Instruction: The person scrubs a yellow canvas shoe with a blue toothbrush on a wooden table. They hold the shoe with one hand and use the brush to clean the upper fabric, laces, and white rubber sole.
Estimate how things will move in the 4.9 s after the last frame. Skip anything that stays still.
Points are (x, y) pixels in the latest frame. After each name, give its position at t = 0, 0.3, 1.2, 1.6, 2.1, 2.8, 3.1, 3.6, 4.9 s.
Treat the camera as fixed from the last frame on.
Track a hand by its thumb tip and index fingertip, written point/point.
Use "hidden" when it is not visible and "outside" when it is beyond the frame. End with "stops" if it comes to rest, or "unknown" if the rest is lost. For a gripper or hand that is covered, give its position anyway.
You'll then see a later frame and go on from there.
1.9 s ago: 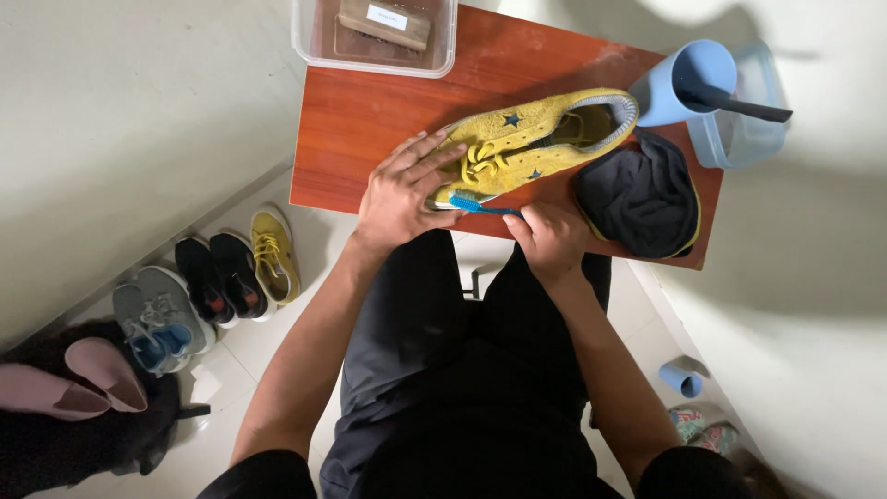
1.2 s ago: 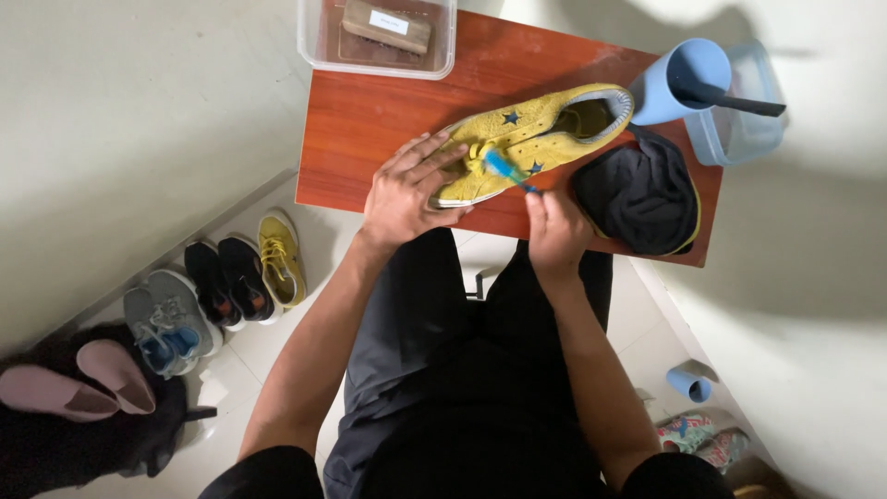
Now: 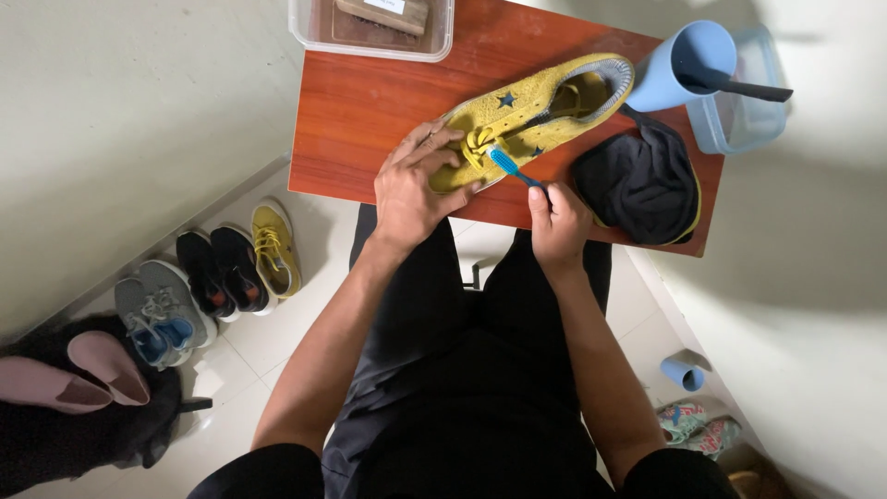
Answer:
yellow canvas shoe: (525, 123) (523, 118) (519, 113) (513, 114) (512, 116) (505, 115) stops
blue toothbrush: (528, 182) (535, 179) (550, 174) (557, 171) (562, 166) (560, 168) (548, 184) (545, 185) (537, 160)
left hand: (484, 188)/(460, 168) (485, 168)/(462, 169) (529, 132)/(508, 68) (542, 89)/(525, 37) (518, 139)/(499, 77) (507, 228)/(485, 169) (558, 178)/(555, 159) (547, 178)/(522, 181) (463, 157)/(459, 140)
right hand: (530, 184)/(535, 200) (543, 184)/(538, 203) (552, 188)/(544, 195) (559, 184)/(545, 194) (565, 181)/(548, 192) (565, 177)/(546, 192) (556, 185)/(541, 203) (555, 188)/(539, 210) (546, 164)/(544, 190)

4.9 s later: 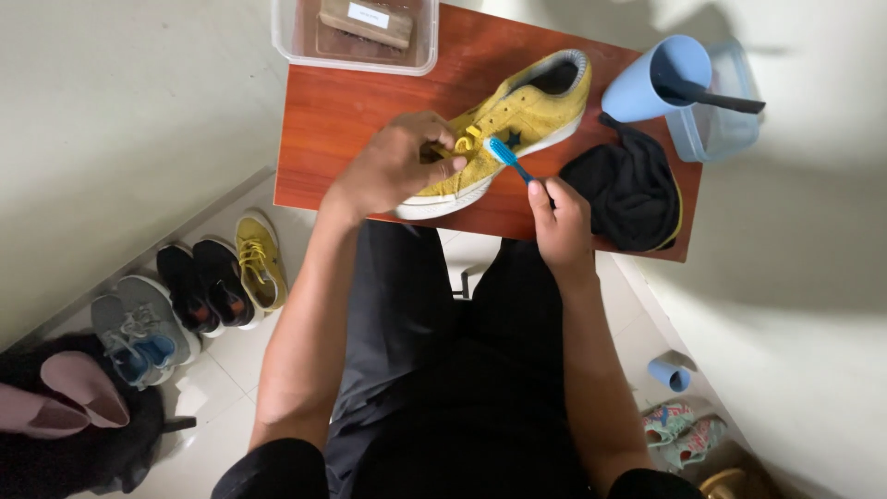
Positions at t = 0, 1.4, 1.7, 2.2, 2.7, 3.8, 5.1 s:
yellow canvas shoe: (493, 139) (511, 122) (513, 120) (513, 118) (507, 118) stops
blue toothbrush: (525, 176) (513, 196) (519, 202) (530, 171) (529, 172) (516, 182) (520, 178)
left hand: (455, 174)/(450, 158) (509, 186)/(516, 144) (508, 184)/(515, 140) (510, 181)/(514, 137) (507, 178)/(509, 136) (507, 180)/(497, 142) (505, 171)/(493, 127)
right hand: (534, 180)/(533, 204) (517, 216)/(519, 207) (521, 224)/(517, 220) (533, 192)/(529, 180) (535, 184)/(520, 181) (522, 205)/(519, 196) (530, 203)/(518, 200)

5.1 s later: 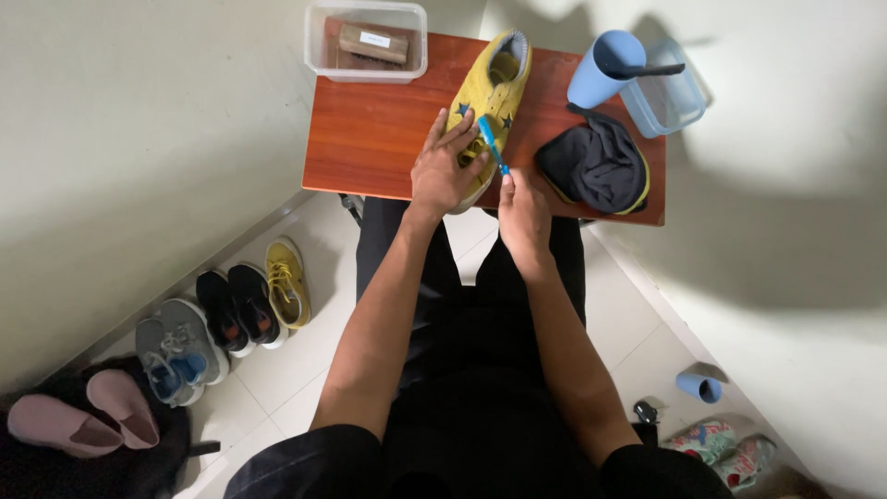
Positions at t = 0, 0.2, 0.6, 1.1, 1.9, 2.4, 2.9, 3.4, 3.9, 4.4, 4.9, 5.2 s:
blue toothbrush: (500, 162) (504, 174) (500, 147) (534, 167) (637, 92) (635, 90) (653, 90) (649, 92) (633, 102) (636, 105) (624, 111) (550, 155)
left hand: (488, 158)/(477, 128) (488, 157)/(478, 126) (489, 168)/(476, 128) (490, 164)/(478, 123) (515, 133)/(498, 90) (515, 130)/(497, 91) (512, 137)/(499, 93) (510, 141)/(500, 97) (509, 141)/(499, 96) (509, 142)/(501, 104) (506, 139)/(498, 107) (504, 155)/(494, 111)
right hand: (510, 179)/(502, 183) (513, 190)/(509, 193) (505, 163)/(501, 166) (538, 191)/(540, 183) (652, 98)/(646, 109) (648, 95)/(654, 106) (671, 104)/(663, 101) (654, 120)/(661, 98) (633, 130)/(642, 106) (634, 132)/(646, 108) (630, 134)/(631, 120) (555, 178)/(555, 159)

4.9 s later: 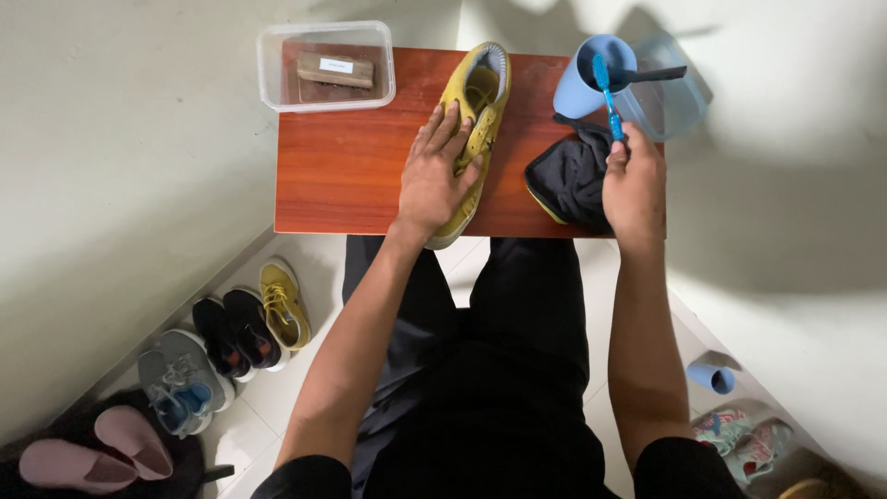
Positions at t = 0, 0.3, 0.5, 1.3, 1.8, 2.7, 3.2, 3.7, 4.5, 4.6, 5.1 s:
blue toothbrush: (613, 116) (533, 169) (492, 186) (496, 170) (498, 178) (490, 186) (498, 164) (492, 192) (492, 175) stops
left hand: (482, 158)/(472, 120) (481, 175)/(467, 125) (480, 190)/(465, 136) (482, 185)/(468, 129) (482, 181)/(469, 129) (478, 173)/(472, 129) stops
right hand: (620, 144)/(622, 125) (540, 196)/(540, 173) (495, 206)/(496, 185) (499, 192)/(501, 180) (499, 199)/(505, 180) (490, 208)/(492, 197) (500, 177)/(496, 172) (494, 206)/(490, 202) (493, 187)/(493, 186) stops

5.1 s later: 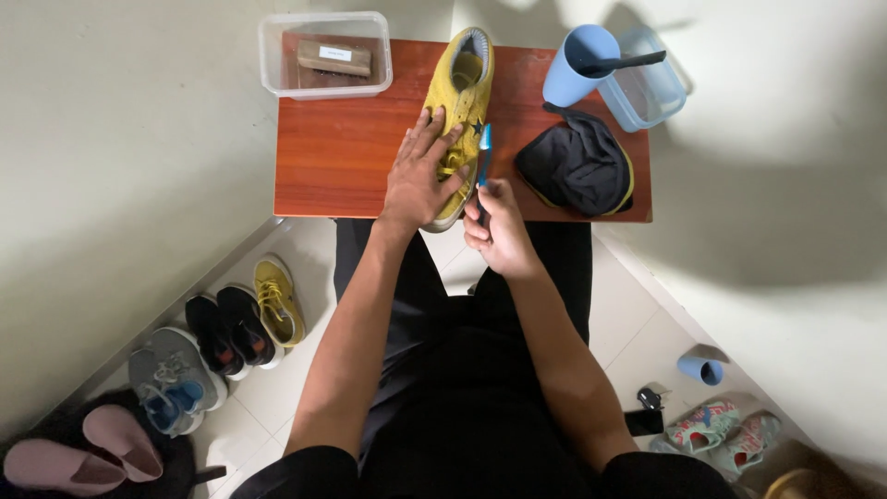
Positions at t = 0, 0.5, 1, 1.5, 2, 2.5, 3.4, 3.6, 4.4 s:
blue toothbrush: (482, 175) (477, 184) (484, 199) (482, 214) (480, 183) (485, 172) (482, 209) (482, 180) (480, 181)
right hand: (483, 186)/(485, 186) (477, 198)/(479, 191) (486, 210)/(482, 207) (482, 226)/(483, 224) (480, 195)/(482, 195) (485, 187)/(485, 184) (484, 222)/(483, 219) (482, 195)/(484, 195) (480, 192)/(482, 192)

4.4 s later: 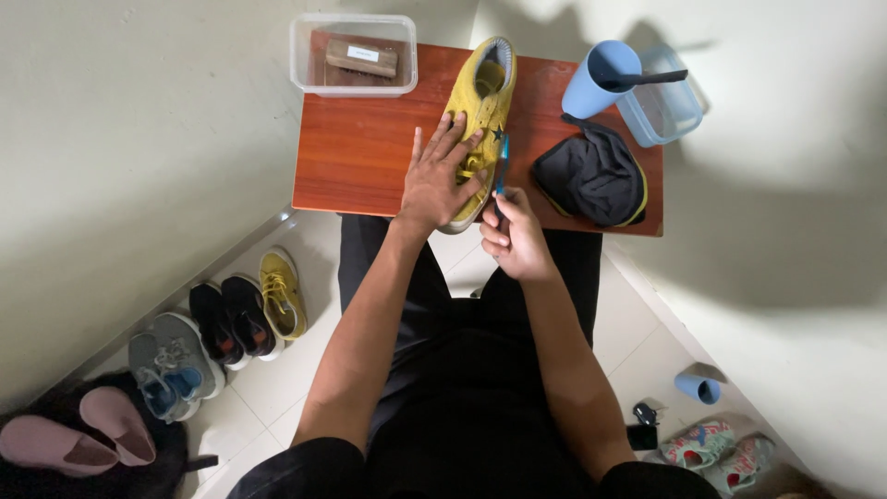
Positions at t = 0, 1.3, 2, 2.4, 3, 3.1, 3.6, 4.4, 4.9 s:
yellow canvas shoe: (474, 133) (478, 142) (457, 115) (457, 118) (465, 130) (462, 131) (453, 137) (460, 160) (465, 155)
blue toothbrush: (500, 183) (531, 198) (496, 149) (498, 150) (483, 175) (506, 161) (515, 163) (513, 186) (508, 180)
left hand: (486, 175)/(482, 131) (483, 165)/(477, 156) (459, 148)/(426, 100) (448, 164)/(439, 107) (440, 170)/(443, 126) (436, 174)/(441, 133) (447, 185)/(431, 140) (469, 198)/(449, 156) (469, 183)/(445, 139)
right hand: (499, 194)/(501, 194) (533, 212)/(525, 213) (498, 166)/(498, 162) (500, 167)/(504, 160) (485, 189)/(487, 180) (507, 179)/(510, 169) (520, 187)/(522, 171) (518, 207)/(521, 195) (515, 202)/(515, 194)

